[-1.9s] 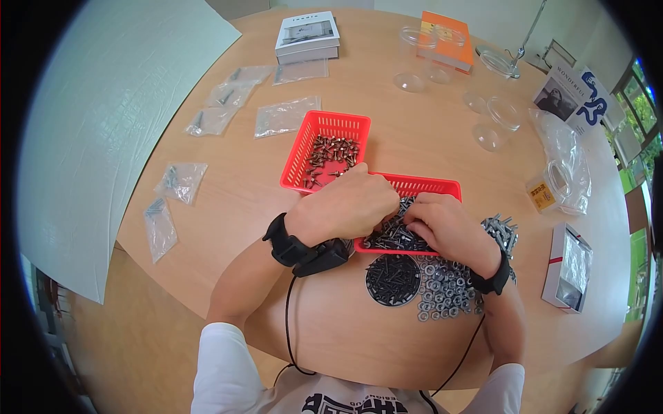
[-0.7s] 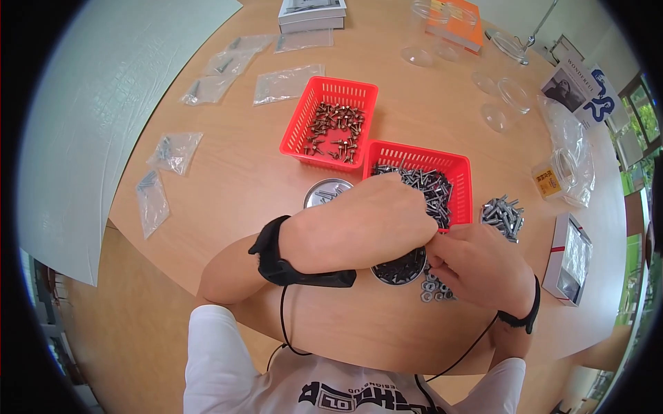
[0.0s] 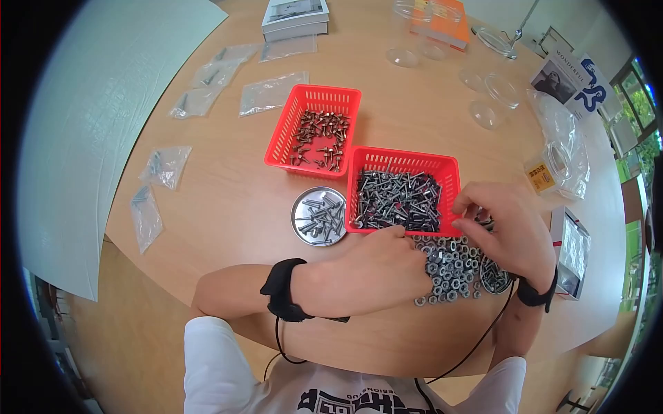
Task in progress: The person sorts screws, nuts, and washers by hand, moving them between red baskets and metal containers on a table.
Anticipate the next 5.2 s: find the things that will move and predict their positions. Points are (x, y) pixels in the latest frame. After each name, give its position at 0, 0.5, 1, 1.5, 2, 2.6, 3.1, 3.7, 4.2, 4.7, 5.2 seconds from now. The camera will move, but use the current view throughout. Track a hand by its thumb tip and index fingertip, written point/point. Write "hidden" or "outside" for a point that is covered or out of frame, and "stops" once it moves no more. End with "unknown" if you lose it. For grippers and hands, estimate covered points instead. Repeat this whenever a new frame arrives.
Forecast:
left hand: (395, 283)/(392, 282) (380, 209)/(390, 198) (365, 202)/(380, 186) (368, 201)/(382, 187) (377, 189)/(385, 183) (402, 213)/(405, 205) (401, 212)/(405, 206) (377, 247)/(389, 240) (359, 275)/(373, 265) (377, 193)/(388, 185) (390, 189)/(395, 179)
right hand: (464, 228)/(468, 215) (428, 202)/(423, 197) (424, 194)/(421, 195) (423, 195)/(420, 199) (429, 202)/(424, 195) (436, 210)/(432, 204) (449, 204)/(445, 197) (434, 275)/(424, 264) (424, 278)/(419, 266) (462, 206)/(452, 197) (442, 205)/(443, 207)

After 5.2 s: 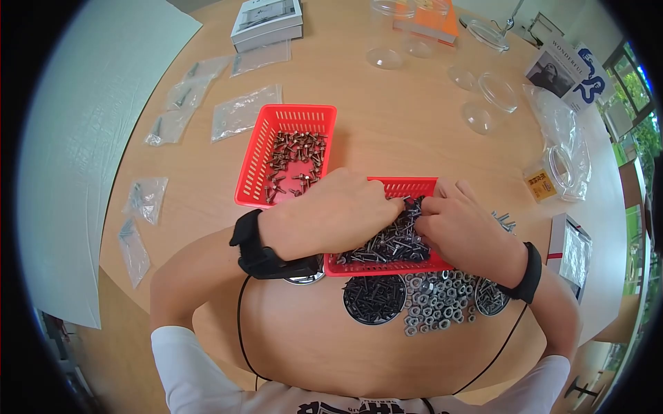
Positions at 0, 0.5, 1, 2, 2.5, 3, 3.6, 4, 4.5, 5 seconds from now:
left hand: (373, 222)/(378, 210) (380, 219)/(381, 216) (382, 234)/(388, 225) (355, 319)/(359, 313) (338, 296)/(337, 283) (330, 210)/(328, 203) (335, 216)/(333, 209) (334, 211)/(330, 207) (329, 217)/(331, 208) (334, 215)/(337, 210)
right hand: (432, 235)/(433, 236) (424, 217)/(425, 217) (421, 221)/(423, 215) (406, 317)/(401, 310) (407, 308)/(403, 297) (374, 229)/(366, 216) (385, 247)/(379, 231) (378, 246)/(379, 231) (377, 245)/(381, 237) (391, 236)/(392, 229)

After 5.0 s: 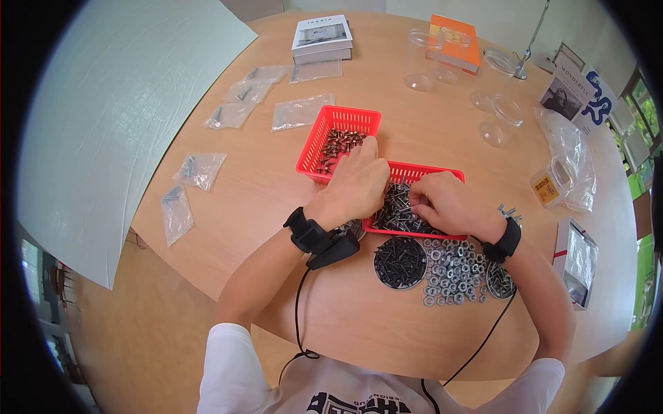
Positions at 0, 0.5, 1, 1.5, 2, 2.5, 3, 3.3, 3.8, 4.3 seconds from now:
left hand: (374, 191)/(377, 187) (387, 168)/(384, 163) (388, 201)/(386, 195) (391, 281)/(400, 276) (374, 206)/(377, 199) (376, 188)/(374, 185) (384, 184)/(378, 181) (380, 185)/(376, 182) (378, 193)/(380, 185) (391, 198)/(396, 195)
right hand: (418, 209)/(419, 204) (404, 214)/(395, 206) (399, 209)/(398, 202) (433, 273)/(435, 265) (445, 231)/(443, 225) (409, 217)/(402, 209) (408, 214)/(404, 209) (419, 211)/(414, 204) (433, 205)/(429, 194) (443, 190)/(441, 181)

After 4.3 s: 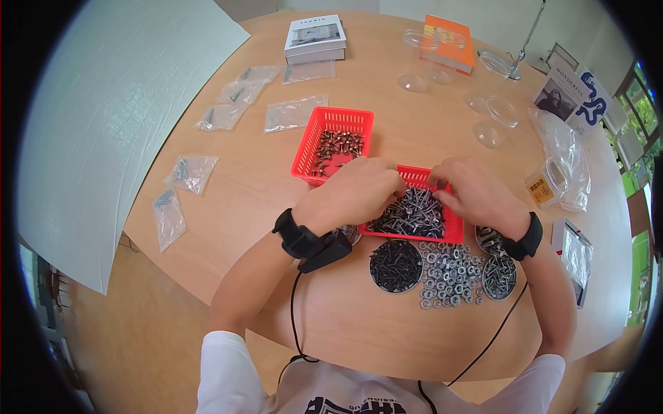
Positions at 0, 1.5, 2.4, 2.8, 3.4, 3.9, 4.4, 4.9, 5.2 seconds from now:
small bunch of black screws: hidden hidden (433, 266) (412, 265) hidden hidden hidden hidden hidden
left hand: (386, 201)/(391, 198) (382, 202)/(385, 200) (396, 276)/(401, 265) (390, 279)/(397, 265) (372, 284)/(391, 272) (411, 208)/(416, 200) (419, 202)/(424, 197) (421, 207)/(422, 201) (414, 202)/(412, 194)
right hand: (439, 194)/(436, 184) (450, 207)/(458, 203) (435, 274)/(434, 262) (419, 280)/(415, 258) (473, 222)/(471, 213) (449, 203)/(446, 197) (443, 200)/(443, 196) (447, 200)/(446, 193) (446, 196)/(450, 192)

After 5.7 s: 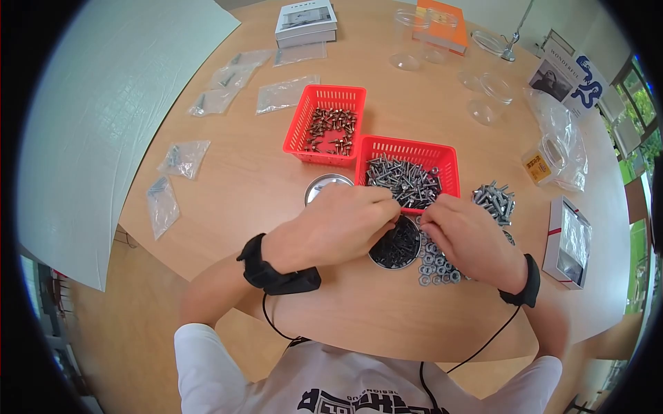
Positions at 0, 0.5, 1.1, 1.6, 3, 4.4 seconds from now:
left hand: (383, 227)/(385, 220) (376, 238)/(376, 230) (365, 158)/(365, 158) (376, 163)/(375, 155) (372, 255)/(368, 247) (364, 253)/(364, 246)
right hand: (426, 229)/(431, 224) (404, 250)/(408, 243) (447, 183)/(443, 175) (444, 191)/(436, 179) (438, 178)/(439, 174) (433, 176)/(432, 172)

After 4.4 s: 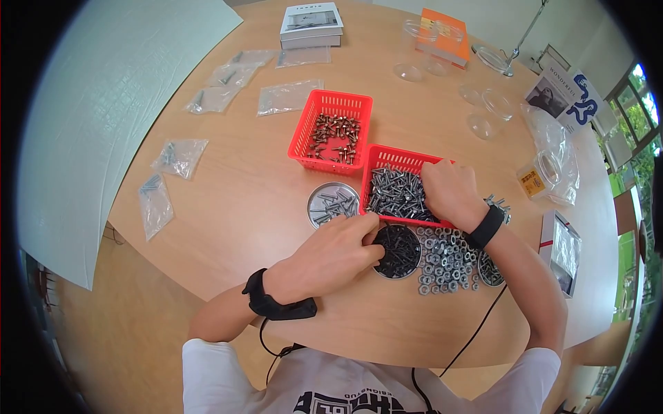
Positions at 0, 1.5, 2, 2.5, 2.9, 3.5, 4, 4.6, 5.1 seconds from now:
small black screw: hidden hidden hidden hidden hidden (428, 231) (427, 256) hidden hidden
left hand: (368, 263)/(369, 256) (366, 255)/(369, 245) (359, 209)/(362, 198) (371, 190)/(369, 179) (372, 188)/(371, 181) (384, 187)/(382, 180) (399, 247)/(405, 237) (385, 236)/(386, 225) (407, 192)/(432, 183)
right hand: (435, 189)/(434, 185) (404, 258)/(407, 251) (398, 256)/(400, 246) (422, 198)/(418, 193) (413, 197)/(410, 194) (439, 239)/(439, 230) (436, 260)/(438, 252) (445, 233)/(445, 226) (458, 183)/(454, 177)

